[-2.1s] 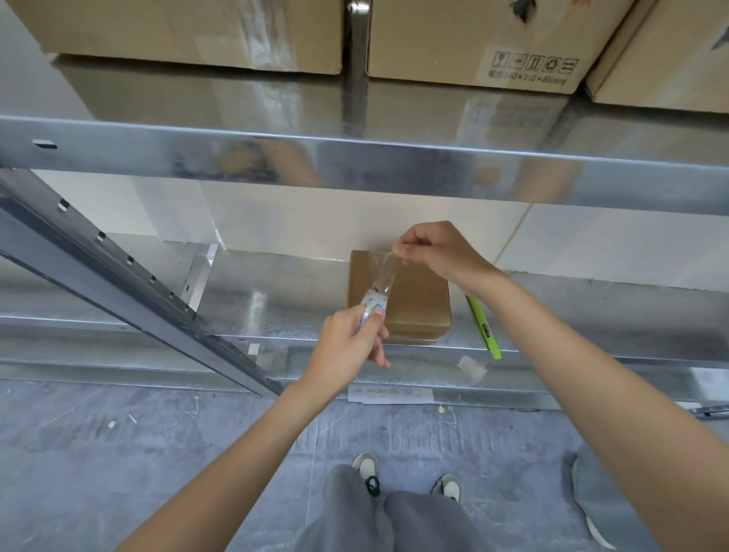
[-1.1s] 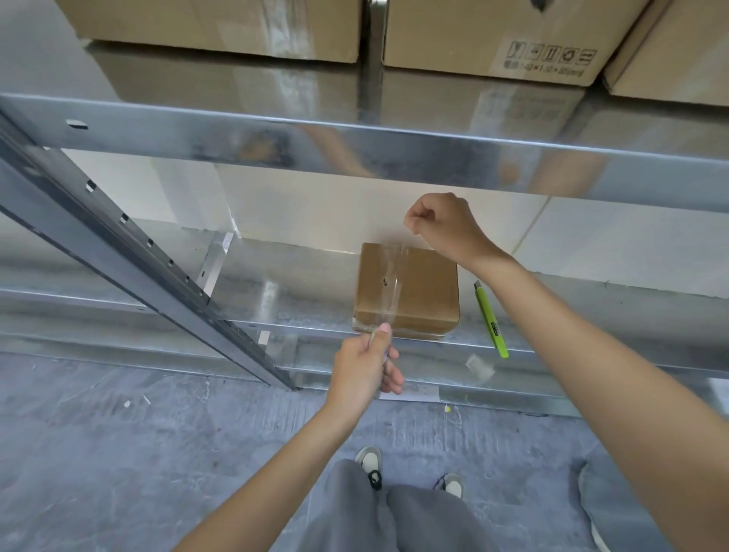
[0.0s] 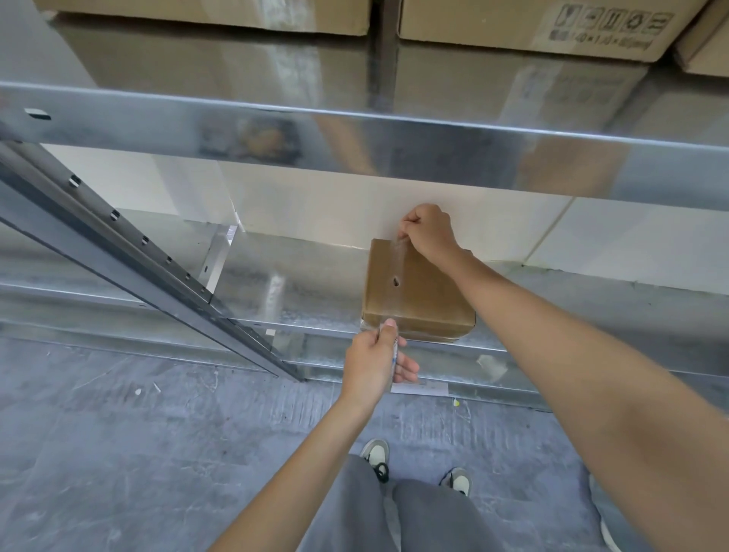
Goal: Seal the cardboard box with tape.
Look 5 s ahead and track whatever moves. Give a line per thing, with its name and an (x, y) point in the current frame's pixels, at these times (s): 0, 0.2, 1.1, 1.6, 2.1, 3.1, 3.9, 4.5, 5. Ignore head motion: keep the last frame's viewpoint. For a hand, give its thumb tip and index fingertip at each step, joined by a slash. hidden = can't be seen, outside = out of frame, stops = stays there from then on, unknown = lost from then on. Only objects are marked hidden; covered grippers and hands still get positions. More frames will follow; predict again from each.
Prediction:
small cardboard box with shipping label: (417, 289) (417, 289) (418, 293) (420, 298) (427, 304) (406, 323) (431, 309) stops
roll of clear tape: (388, 355) (389, 355) (385, 364) (382, 364) (378, 359) (346, 346) (404, 258) (366, 271) (365, 279)
left hand: (390, 319)/(405, 346) (392, 320)/(406, 347) (397, 333)/(383, 292) (398, 336)/(383, 295) (398, 338)/(383, 291) (369, 345)/(366, 334) (371, 260)/(359, 231) (338, 263)/(339, 260) (354, 284)/(344, 277)
right hand: (413, 229)/(402, 238) (419, 232)/(411, 240) (412, 247)/(412, 243) (407, 239)/(413, 264) (410, 309)/(401, 272) (392, 349)/(395, 285) (405, 307)/(454, 243) (405, 296)/(438, 236) (398, 307)/(399, 254)

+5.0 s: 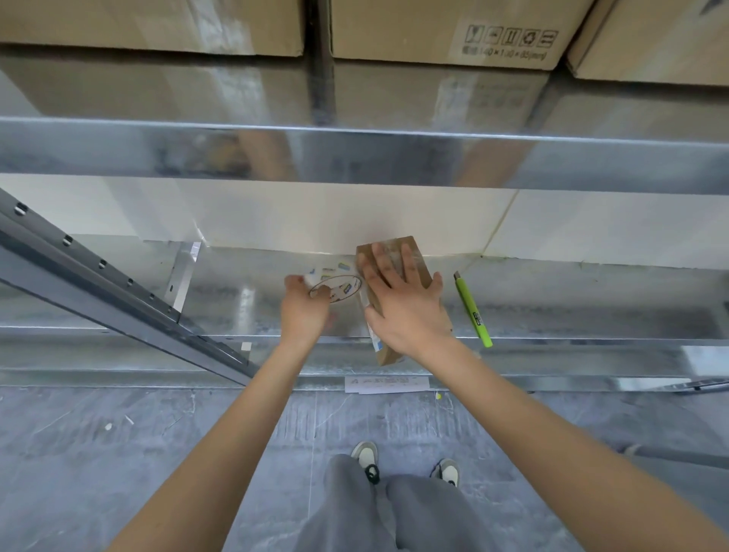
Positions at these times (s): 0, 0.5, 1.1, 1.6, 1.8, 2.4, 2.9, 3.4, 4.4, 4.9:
small cardboard box with shipping label: (399, 299) (378, 304) (376, 305) (375, 306) (374, 306) (375, 305) (379, 302) (387, 301) (389, 288) (390, 287)
roll of clear tape: (334, 282) (370, 251) (358, 256) (318, 263) (317, 263) (308, 276) (311, 274) (315, 272) (340, 236) (330, 252)
left hand: (323, 287)/(313, 282) (354, 253)/(353, 248) (330, 251)/(328, 222) (286, 266)/(293, 239) (285, 266)/(294, 241) (283, 279)/(290, 255) (285, 273)/(295, 241) (330, 271)/(352, 285) (304, 229)/(313, 215) (299, 253)/(309, 239)
right hand: (367, 305)/(364, 255) (395, 295)/(400, 247) (368, 296)/(410, 259) (367, 297)/(409, 258) (367, 297)/(409, 258) (366, 298)/(408, 259) (332, 313)/(341, 262) (336, 304)/(383, 250) (355, 293)/(413, 235) (358, 289)/(410, 233)

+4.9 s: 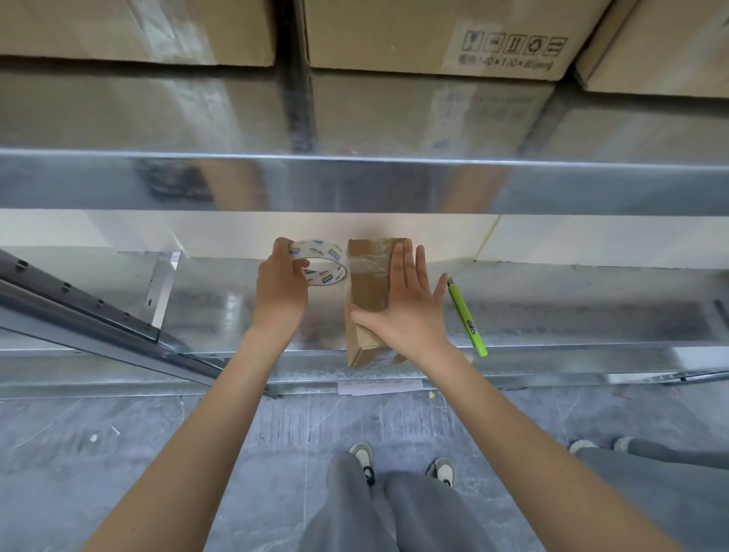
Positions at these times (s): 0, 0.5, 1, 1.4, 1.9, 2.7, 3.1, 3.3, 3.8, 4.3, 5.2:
small cardboard box with shipping label: (382, 300) (377, 299) (383, 299) (396, 304) (411, 290) (412, 289) (421, 283) stops
roll of clear tape: (318, 263) (304, 275) (317, 278) (331, 300) (369, 334) (378, 353) (390, 340) (392, 342) (390, 337) (390, 334) (379, 339)
green utility knife: (467, 318) (467, 318) (467, 318) (467, 318) (467, 318) (467, 318) (467, 318) (467, 318) (478, 339) (512, 279) (410, 318)
left hand: (285, 266)/(295, 250) (285, 281)/(274, 259) (317, 283)/(323, 279) (359, 323)/(313, 287) (369, 300)/(340, 290) (393, 320)/(391, 326) (391, 310)/(386, 307) (398, 315)/(399, 308) (392, 311)/(398, 306) (394, 309)/(395, 303) (388, 315)/(386, 306)
right hand: (348, 304)/(402, 242) (339, 305)/(345, 253) (363, 298)/(373, 244) (387, 319)/(370, 261) (410, 315)/(395, 252) (407, 312)/(390, 254) (413, 294)/(417, 240) (412, 297)/(419, 244) (470, 321)/(482, 316) (515, 294)/(512, 275) (427, 315)/(418, 309)

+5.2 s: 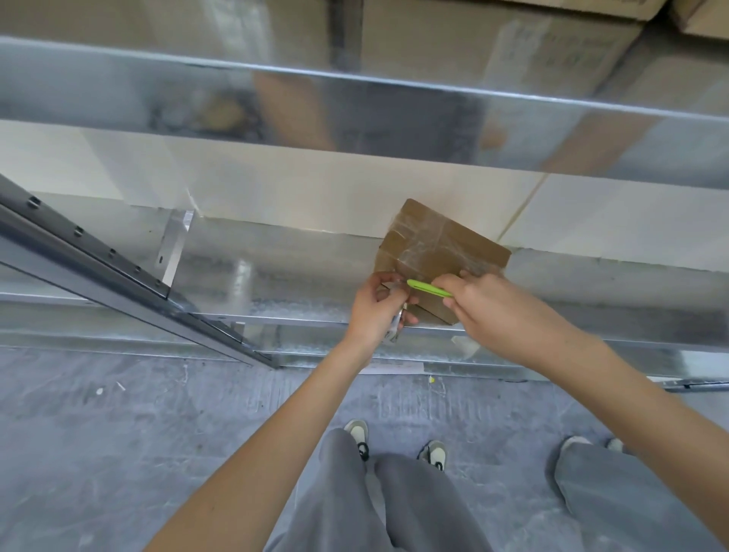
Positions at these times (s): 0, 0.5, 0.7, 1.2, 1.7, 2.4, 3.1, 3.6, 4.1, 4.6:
small cardboard box with shipping label: (441, 259) (440, 261) (440, 261) (440, 259) (440, 252) (440, 252) (440, 252) (439, 272) (420, 283) (429, 280)
roll of clear tape: (394, 313) (389, 317) (387, 317) (381, 316) (331, 286) (286, 271) stops
green utility knife: (434, 290) (425, 288) (423, 288) (425, 289) (445, 294) (452, 305) (515, 275) (534, 280) stops
left hand: (403, 291)/(402, 282) (401, 299)/(395, 289) (401, 300)/(394, 290) (395, 301)/(392, 289) (342, 268)/(332, 261) (302, 290)/(313, 270) (381, 243)/(375, 218) (381, 240)/(381, 238) (376, 246)/(359, 232) (375, 249)/(382, 242)
right hand: (447, 293)/(437, 287) (454, 292)/(443, 295) (454, 291)/(444, 295) (462, 291)/(446, 293) (477, 294)/(449, 277) (504, 325)/(474, 303) (526, 293)/(525, 281) (512, 237)/(476, 259) (424, 226)/(425, 211) (376, 320)/(392, 271)

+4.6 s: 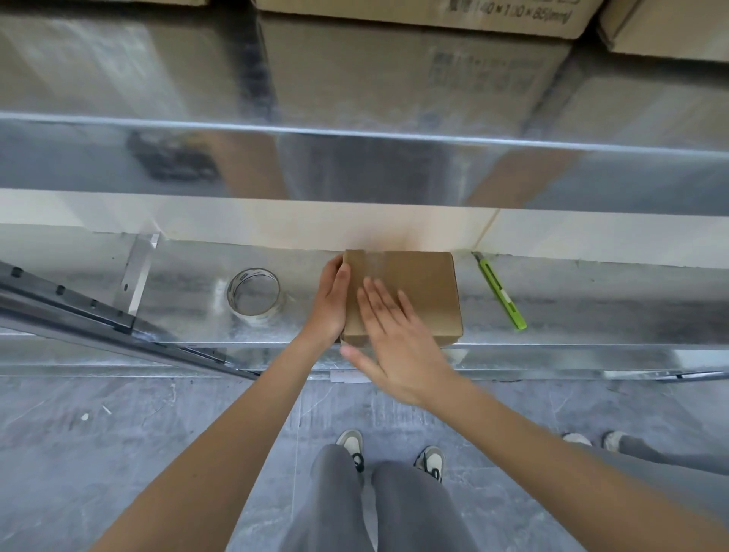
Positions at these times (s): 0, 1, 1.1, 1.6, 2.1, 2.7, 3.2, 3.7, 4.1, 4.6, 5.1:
small cardboard box with shipping label: (401, 297) (388, 293) (380, 288) (390, 286) (402, 288) (390, 302) (392, 302) (401, 297) (382, 297) (389, 295) (392, 308)
left hand: (345, 267)/(353, 259) (330, 243)/(352, 254) (334, 237)/(364, 267) (335, 223)/(352, 245) (301, 242)/(337, 242) (339, 273)/(349, 261) (337, 273)/(350, 266) (334, 247)/(356, 273) (328, 250)/(360, 269) (328, 246)/(346, 260) (318, 280)/(350, 299)
right hand: (344, 345)/(362, 290) (416, 248)/(430, 264) (415, 242)/(432, 224) (365, 325)/(361, 279) (431, 297)/(459, 251) (365, 276)/(373, 237) (367, 364)/(365, 307) (435, 273)/(447, 302) (366, 255)/(379, 213) (349, 327)/(352, 284) (458, 304)/(434, 309)

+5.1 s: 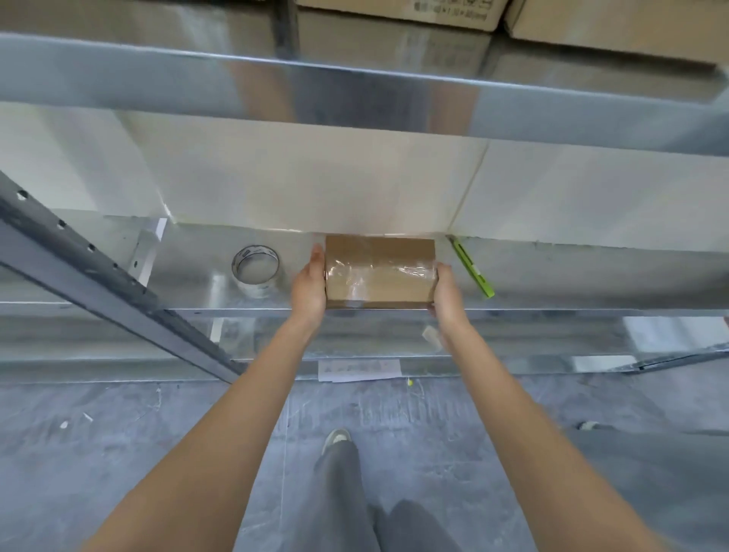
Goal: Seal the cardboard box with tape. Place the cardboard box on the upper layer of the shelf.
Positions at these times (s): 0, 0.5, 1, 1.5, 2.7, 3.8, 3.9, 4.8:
small cardboard box with shipping label: (379, 271) (428, 350) (603, 331) hidden hidden hidden hidden hidden
left hand: (316, 243)/(343, 263) (335, 337)/(364, 322) (480, 302)/(567, 300) unknown
right hand: (435, 266)/(415, 273) (500, 346)/(469, 343) outside/(668, 293) unknown

